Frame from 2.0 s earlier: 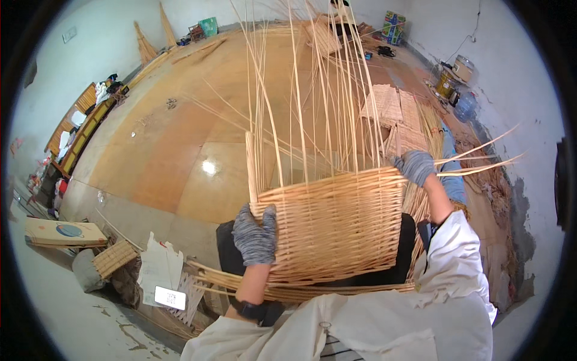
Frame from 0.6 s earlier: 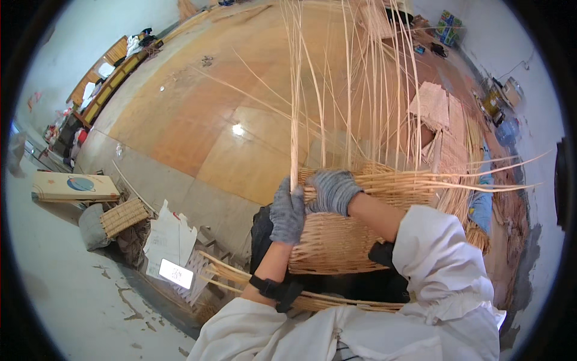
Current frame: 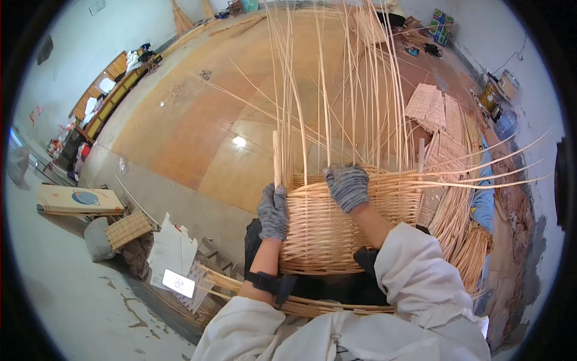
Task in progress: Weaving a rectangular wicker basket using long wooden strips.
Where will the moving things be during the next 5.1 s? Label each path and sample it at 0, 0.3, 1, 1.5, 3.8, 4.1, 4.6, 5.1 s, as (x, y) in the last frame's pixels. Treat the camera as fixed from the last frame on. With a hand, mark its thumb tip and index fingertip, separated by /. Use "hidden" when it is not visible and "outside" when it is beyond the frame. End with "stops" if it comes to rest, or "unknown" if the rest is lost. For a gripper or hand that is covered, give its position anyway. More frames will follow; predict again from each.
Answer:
bundle of wicker strips: (302, 307) (302, 307) (284, 299) (281, 278) (291, 299) stops
long wicker weaving strip: hidden hidden hidden (252, 283) (344, 161) (361, 128) (319, 123) (318, 114)
left hand: (280, 188)/(279, 187) (312, 176)/(301, 177) (231, 319)/(232, 307) (254, 270)/(253, 268) (285, 207)/(284, 196) (300, 214)/(287, 190) (306, 214)/(295, 193) (305, 211)/(297, 200)
right hand: (330, 169)/(334, 164) (326, 169)/(332, 173) (315, 297)/(316, 283) (315, 296)/(318, 282) (306, 201)/(308, 177) (311, 220)/(301, 193) (312, 219)/(307, 189) (300, 131)/(306, 132)

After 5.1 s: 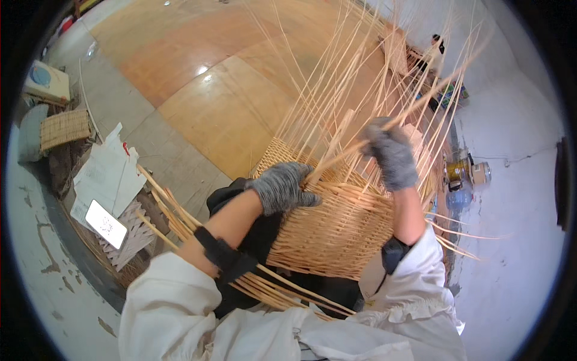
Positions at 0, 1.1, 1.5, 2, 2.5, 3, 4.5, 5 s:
rectangular wicker basket: (329, 217) (317, 212) (321, 212) (331, 208) (344, 205) (359, 204) (347, 216) (352, 222)
long wicker weaving strip: (397, 119) (405, 264) (376, 270) (360, 271) (353, 263) (363, 267) (397, 184) (415, 188)
left hand: (319, 198)/(303, 179) (355, 154)/(341, 171) (345, 171)/(326, 184) (334, 159)/(330, 168) (349, 137)/(345, 158) (327, 118)/(340, 154) (317, 179)/(308, 171) (339, 167)/(328, 158)
right hand: (376, 123)/(373, 125) (329, 208)/(333, 199) (328, 222)/(341, 198) (323, 210)/(337, 189) (320, 209)/(336, 185) (330, 237)/(331, 221) (399, 163)/(400, 153) (397, 179)/(393, 184)

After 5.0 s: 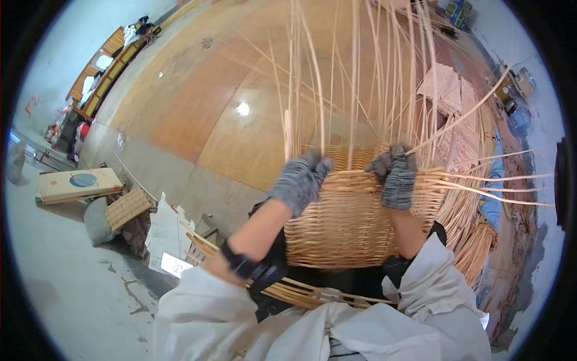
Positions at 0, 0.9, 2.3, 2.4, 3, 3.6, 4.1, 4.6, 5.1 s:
rectangular wicker basket: (359, 212) (342, 211) (348, 202) (349, 201) (343, 204) (446, 203) (457, 220) (473, 219) (412, 191)
long wicker weaving strip: (424, 144) (371, 101) (508, 156) (500, 174) (477, 184) hidden hidden hidden hidden
left hand: (320, 163)/(310, 158) (355, 162)/(337, 160) (415, 157)/(392, 153) (415, 156)/(391, 153) (413, 186)/(400, 156) (405, 139)/(437, 149) (371, 124)/(345, 108) (450, 118)/(440, 125) (254, 189)/(262, 195)
right hand: (397, 144)/(393, 153) (379, 87)/(382, 77) (479, 167)/(477, 160) (481, 168)/(477, 163) (437, 168)/(444, 171) unknown

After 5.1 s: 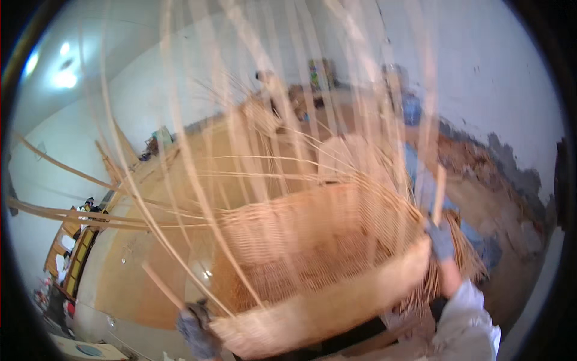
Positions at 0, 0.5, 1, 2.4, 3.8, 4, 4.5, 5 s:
rectangular wicker basket: (316, 271) (298, 269) (299, 260) (296, 309) stops
bundle of wicker strips: hidden hidden hidden hidden (343, 360) outside outside outside
long wicker strip: hidden hidden hidden hidden hidden (320, 359) (292, 359) (273, 349)
left hand: (190, 311)/(201, 316) (187, 286)/(195, 297) (188, 294)/(199, 302) (318, 266)/(313, 255) outside outside outside outside
right hand: (425, 221)/(424, 217) (343, 200)/(349, 196) (358, 202)/(361, 190) (334, 228)/(329, 243) (375, 329)/(370, 319) (362, 353)/(356, 345) (352, 337)/(347, 332) (328, 357)/(315, 348)

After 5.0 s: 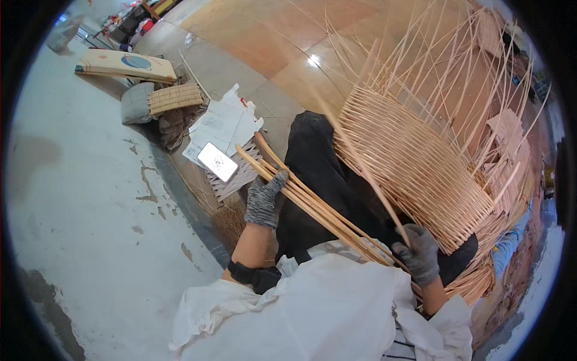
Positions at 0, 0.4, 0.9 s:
bundle of wicker strips: (329, 219) (331, 218) (441, 267)
long wicker strip: (371, 180) (340, 209) hidden
left hand: (284, 174)/(278, 167) (274, 165)/(271, 163) (405, 184)/(402, 185)
right hand: (397, 246)/(403, 226) (378, 251)/(379, 235) (476, 258)/(485, 241)

